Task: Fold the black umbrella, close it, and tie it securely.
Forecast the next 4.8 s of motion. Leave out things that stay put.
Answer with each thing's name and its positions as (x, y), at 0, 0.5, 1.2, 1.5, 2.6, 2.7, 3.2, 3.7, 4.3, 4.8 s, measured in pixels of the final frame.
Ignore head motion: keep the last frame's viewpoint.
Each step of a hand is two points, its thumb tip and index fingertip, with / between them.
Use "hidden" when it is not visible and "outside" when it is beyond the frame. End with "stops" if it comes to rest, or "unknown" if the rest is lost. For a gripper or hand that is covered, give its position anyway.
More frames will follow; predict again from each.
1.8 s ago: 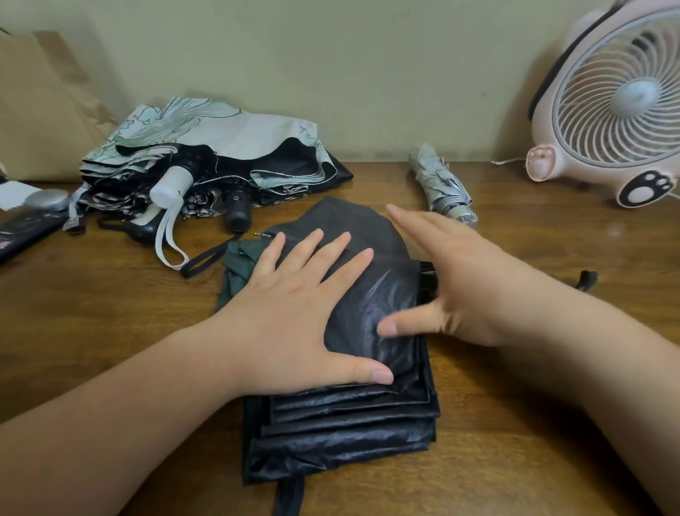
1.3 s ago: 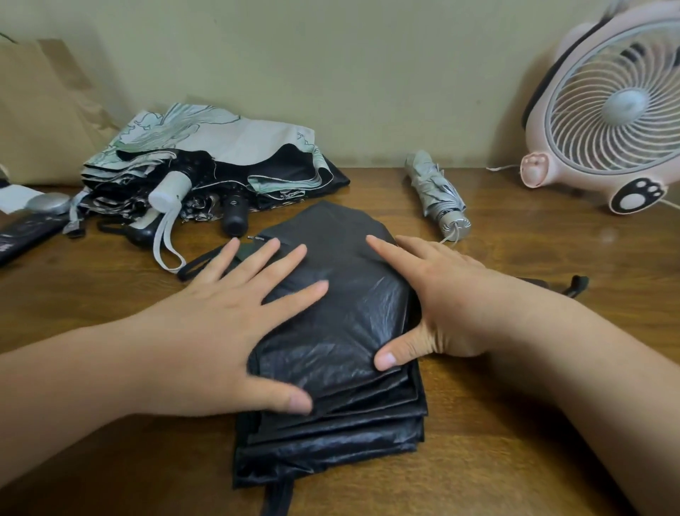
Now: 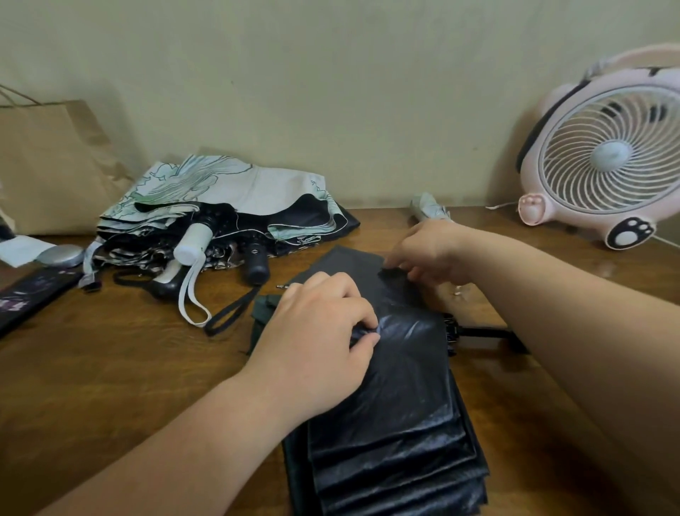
left hand: (382, 330)/(377, 327) (353, 295)/(332, 290) (359, 271)/(314, 241) (350, 283)/(325, 240) (355, 296)/(296, 220) (352, 308)/(313, 214) (345, 347)/(337, 348) (343, 323)/(348, 325) (320, 286)/(327, 294) (310, 260)/(320, 264)
right hand: (385, 265)/(395, 264) (399, 264)/(414, 264) (416, 296)/(422, 281) (421, 287)/(429, 259) (424, 297)/(413, 266) (428, 301)/(418, 277) (411, 345)/(396, 303) (418, 299)/(440, 300) (439, 287)/(449, 311) (444, 278)/(432, 285)

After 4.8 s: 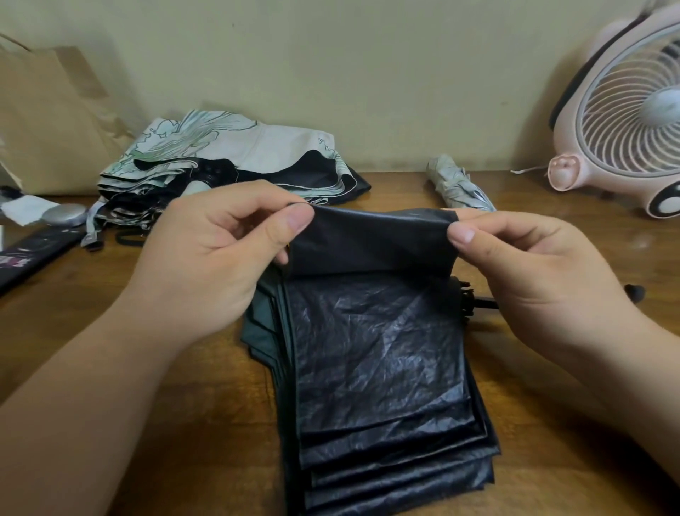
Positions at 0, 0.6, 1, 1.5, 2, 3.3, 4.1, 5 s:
black folding umbrella: (377, 325) (378, 326) (376, 325) (379, 331) (378, 345) (375, 346) (407, 347) (466, 252)
left hand: (304, 209)/(316, 216) (334, 251)/(330, 247) (330, 255)/(327, 256) (329, 273)/(326, 263) (347, 283)/(354, 278) (379, 309)/(373, 271) (397, 364)/(387, 320) (427, 295)/(439, 240)
right hand: (459, 236)/(444, 243) (458, 218)/(451, 248) (416, 259)/(415, 241) (449, 267)/(455, 266) (438, 342)/(446, 346) (367, 313)/(381, 291) (389, 333)/(412, 302) (581, 145)/(539, 160)

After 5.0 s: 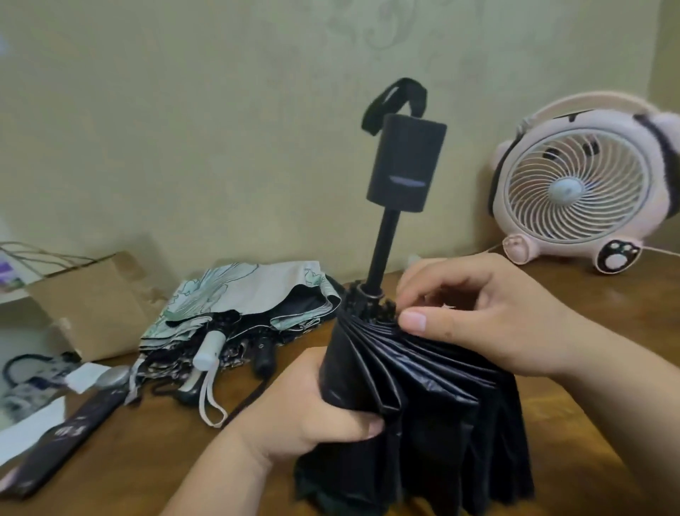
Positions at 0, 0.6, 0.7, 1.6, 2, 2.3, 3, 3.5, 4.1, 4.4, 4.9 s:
black folding umbrella: (388, 378) (410, 405) (410, 409) (387, 386) (340, 322) (337, 368) (345, 404) (355, 409) (358, 392) (346, 397) (359, 398)
left hand: (381, 411)/(387, 359) (393, 459)/(437, 367) (386, 472)/(460, 364) (381, 427)/(376, 401) (278, 361)/(295, 331) (310, 383)/(316, 375) (343, 427)/(313, 413) (342, 447)/(330, 428) (336, 406)/(323, 399) (325, 446)/(309, 415) (359, 452)/(331, 420)
right hand: (404, 317)/(402, 315) (414, 351)/(418, 332) (403, 347)/(405, 327) (373, 335)/(363, 344) (394, 310)/(376, 296) (500, 309)/(472, 300) (337, 445)/(377, 401) (336, 460)/(352, 398) (369, 405)/(384, 385) (349, 413)/(378, 388) (346, 428)/(371, 383)

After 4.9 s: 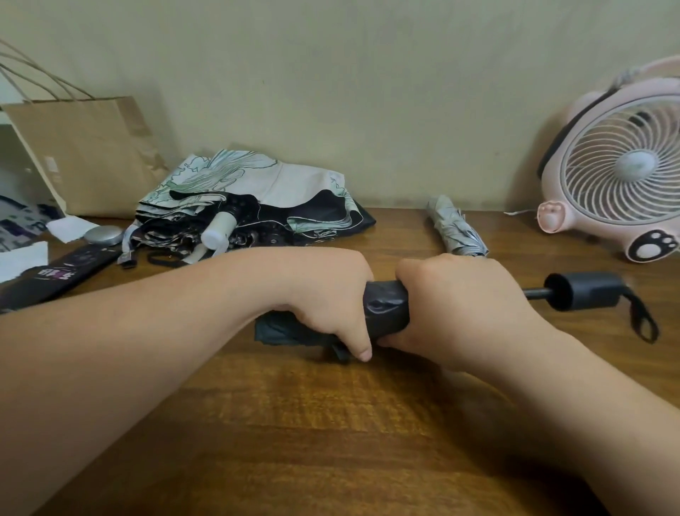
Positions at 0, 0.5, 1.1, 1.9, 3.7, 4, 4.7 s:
black folding umbrella: (386, 306) (390, 306) (389, 330) (400, 315) (385, 323) (374, 322) (379, 274)
left hand: (376, 354)/(349, 320) (365, 309)/(358, 299) (393, 384)/(383, 312) unknown
right hand: (367, 330)/(401, 295) (380, 339)/(416, 314) (371, 367)/(412, 333) (387, 340)/(417, 329) (401, 335)/(419, 314) (396, 341)/(413, 324) (380, 267)/(395, 280)

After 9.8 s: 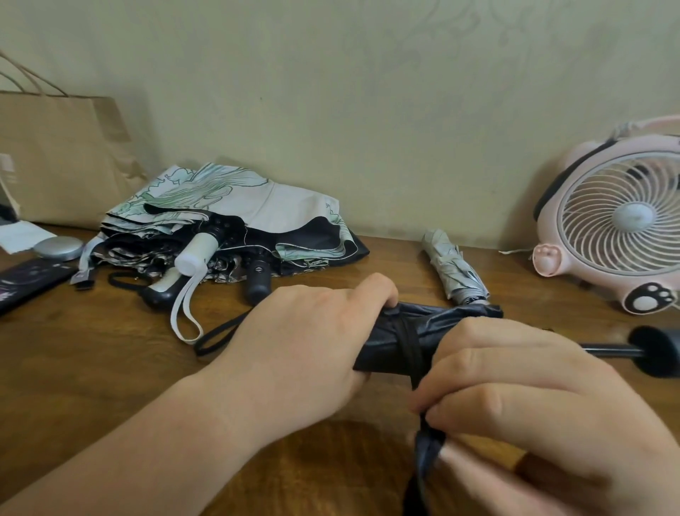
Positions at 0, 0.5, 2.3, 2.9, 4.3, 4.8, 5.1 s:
black folding umbrella: hidden (436, 394) (406, 303) (406, 298) (378, 296) (378, 275) (390, 267)

